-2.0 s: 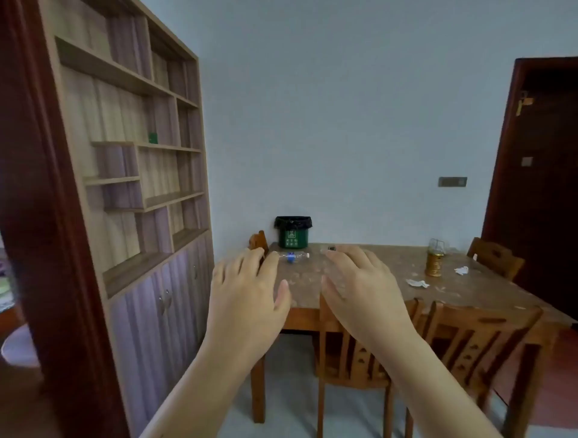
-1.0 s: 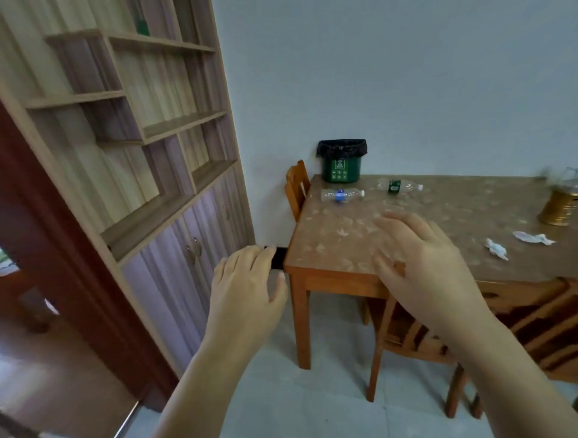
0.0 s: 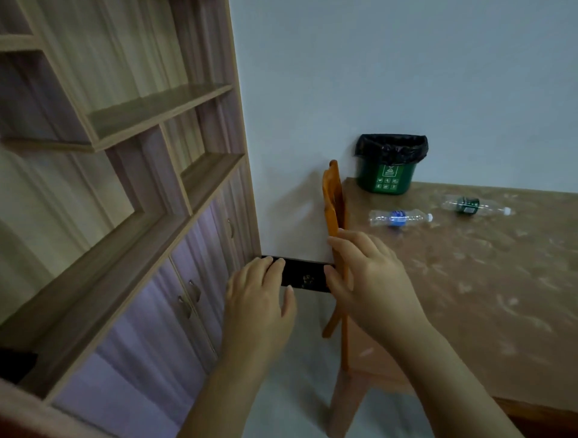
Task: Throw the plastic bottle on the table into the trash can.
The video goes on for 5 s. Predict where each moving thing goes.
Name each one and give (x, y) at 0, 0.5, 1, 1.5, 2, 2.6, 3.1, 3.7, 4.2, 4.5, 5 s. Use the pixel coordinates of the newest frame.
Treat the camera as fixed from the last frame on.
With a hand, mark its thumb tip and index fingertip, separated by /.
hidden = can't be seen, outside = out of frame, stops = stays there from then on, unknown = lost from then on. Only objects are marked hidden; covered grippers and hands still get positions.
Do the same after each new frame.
clear plastic bottle with blue label: (399, 218) (399, 218) (399, 218) (399, 218) (402, 218) (400, 219) (386, 163) (382, 128) (388, 140) (382, 143) (373, 147)
left hand: (286, 294)/(279, 267) (308, 199)/(306, 182) (348, 182)/(350, 172) (370, 186)/(377, 179) (387, 211)/(389, 205) (383, 214)/(389, 204) (371, 161)/(373, 146) (375, 120)/(373, 106) (390, 129)/(390, 116) (389, 140)/(390, 130) (411, 180)/(417, 174)
right hand: (328, 268)/(331, 240) (328, 196)/(334, 181) (369, 189)/(375, 177) (383, 190)/(392, 183) (395, 199)/(405, 197) (401, 205)/(410, 203) (377, 209)/(388, 209) (373, 214)/(381, 214) (375, 214)/(382, 213) (374, 215)/(382, 214) (409, 214)/(420, 210)

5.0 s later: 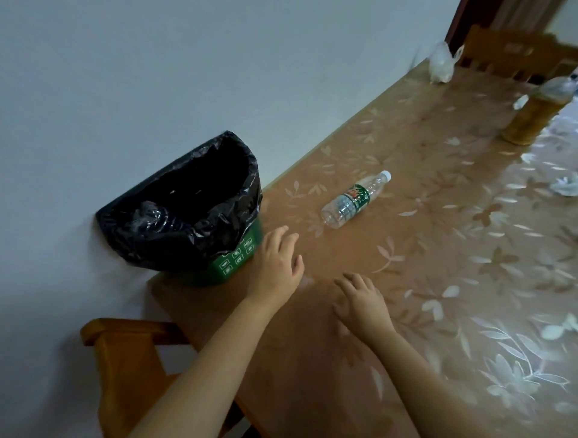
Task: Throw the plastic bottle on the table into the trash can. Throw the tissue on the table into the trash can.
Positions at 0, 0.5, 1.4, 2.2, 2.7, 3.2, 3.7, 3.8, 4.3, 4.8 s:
clear plastic bottle with green label: (355, 200) (355, 200) (349, 201) (246, 166) (200, 179) (190, 215) (190, 215) (190, 215) hidden hidden
left hand: (298, 254)/(295, 233) (302, 266)/(289, 243) (295, 279)/(287, 258) (190, 236)/(178, 218) (191, 243)/(185, 234) (197, 256)/(184, 237) (292, 359)/(282, 318) (328, 389)/(316, 343) outside unknown
right hand: (334, 303)/(335, 277) (340, 242)/(337, 215) (336, 227)/(327, 201) (230, 189)/(254, 133) (185, 205)/(198, 144) (229, 223)/(234, 187) (323, 361)/(336, 313) (354, 398)/(373, 348) outside unknown

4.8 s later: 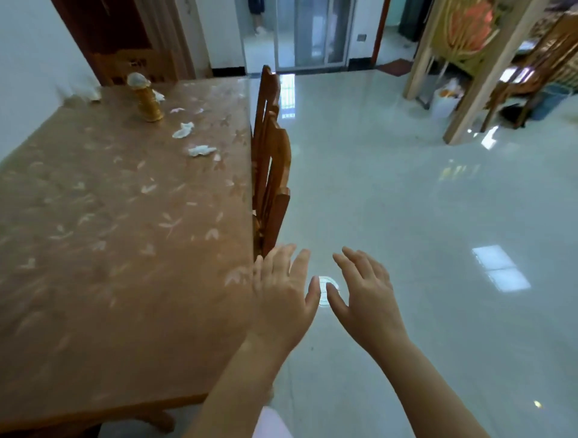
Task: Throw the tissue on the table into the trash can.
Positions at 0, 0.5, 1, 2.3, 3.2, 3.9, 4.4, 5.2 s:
crumpled white tissue: (201, 151) (201, 151) (201, 151) (201, 151) (199, 150) (197, 149) (198, 112) (326, 174)
twisted white tissue: (183, 130) (183, 130) (183, 130) (183, 130) (182, 133) (195, 138) (195, 114) (288, 156)
left hand: (314, 277)/(305, 253) (377, 190)/(371, 171) (345, 110)/(339, 98) (215, 92)/(206, 90) (208, 142)/(201, 146) (207, 145)/(202, 144) (209, 109)/(205, 106) (335, 166)/(335, 158)
right hand: (330, 285)/(338, 258) (389, 192)/(395, 174) (358, 111)/(360, 98) (220, 77)/(209, 70) (192, 128)/(182, 128) (201, 131)/(197, 132) (204, 108)/(202, 105) (294, 146)/(292, 144)

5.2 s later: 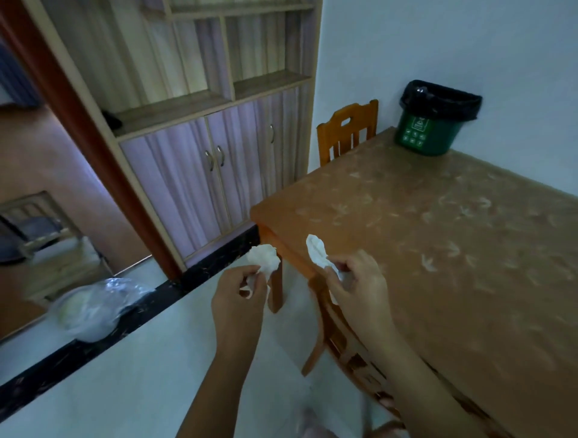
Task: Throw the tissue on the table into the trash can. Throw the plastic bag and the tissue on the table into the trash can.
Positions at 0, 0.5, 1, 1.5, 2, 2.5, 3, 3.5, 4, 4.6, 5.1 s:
crumpled white tissue: (263, 259) (248, 166) (244, 132) (241, 105) (292, 99) (347, 90) (407, 82) (438, 92) (427, 105) (427, 105) hidden
twisted white tissue: (319, 254) (273, 153) (261, 118) (250, 89) (297, 81) (352, 72) (404, 65) (436, 73) hidden hidden hidden
left hand: (260, 272)/(260, 267) (240, 167)/(241, 162) (235, 130)/(238, 127) (231, 100)/(232, 98) (281, 93)/(283, 89) (336, 80)/(338, 78) (395, 70)/(396, 70) (425, 78)/(427, 78) (423, 82)/(430, 79) (395, 101)/(404, 98) (337, 118)/(347, 124)
right hand: (327, 271)/(328, 265) (281, 164)/(280, 161) (266, 129)/(265, 125) (253, 100)/(255, 97) (299, 93)/(300, 90) (351, 86)/(353, 83) (404, 78)/(405, 77) (437, 85)/(439, 85) (433, 88)/(440, 86) (397, 109)/(408, 104) (331, 130)/(340, 130)

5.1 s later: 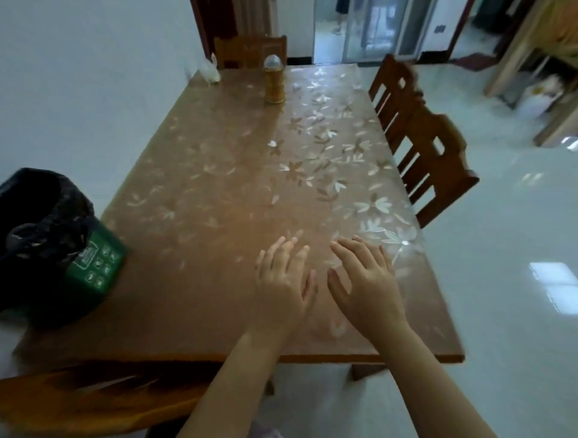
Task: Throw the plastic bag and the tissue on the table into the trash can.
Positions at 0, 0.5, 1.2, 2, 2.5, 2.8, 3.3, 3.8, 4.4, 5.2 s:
left hand: (311, 268)/(305, 250) (575, 339)/(573, 309) outside outside (531, 58)/(524, 53) (485, 40)/(481, 33) (450, 9)/(445, 7) (385, 9)/(382, 3) (323, 2)/(318, 2) (276, 13)/(270, 9)
right hand: (331, 271)/(334, 245) outside outside outside (550, 54)/(550, 47) (502, 32)/(501, 25) (462, 1)/outside outside outside (273, 2)/(267, 1)

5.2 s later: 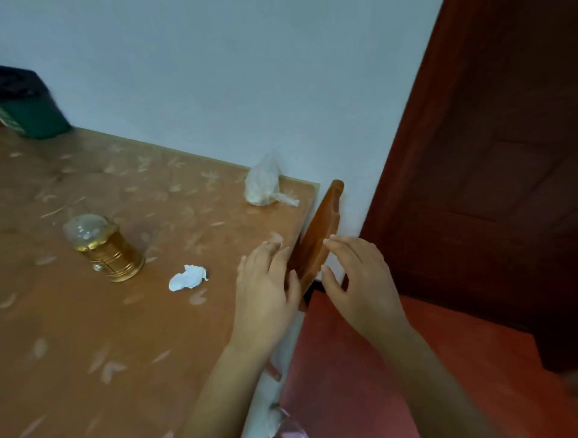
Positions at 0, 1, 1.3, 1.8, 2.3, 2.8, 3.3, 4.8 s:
small crumpled white tissue: (188, 278) (188, 278) (188, 278) (188, 278) (190, 273) (185, 284) (198, 285) outside
translucent white plastic bag: (264, 183) (260, 179) (259, 185) (251, 189) (217, 222) (212, 228) (207, 225) outside
left hand: (288, 273)/(286, 249) (238, 218)/(227, 207) (233, 223)/(222, 217) (216, 230)/(207, 224) (199, 266)/(181, 264) (198, 269)/(178, 268) (194, 278)/(193, 279) outside
right hand: (325, 265)/(326, 242) (264, 183)/(259, 169) (258, 185)/(252, 172) (246, 185)/(245, 186) (212, 216)/(214, 216) (203, 224)/(202, 224) (201, 217)/(200, 215) outside

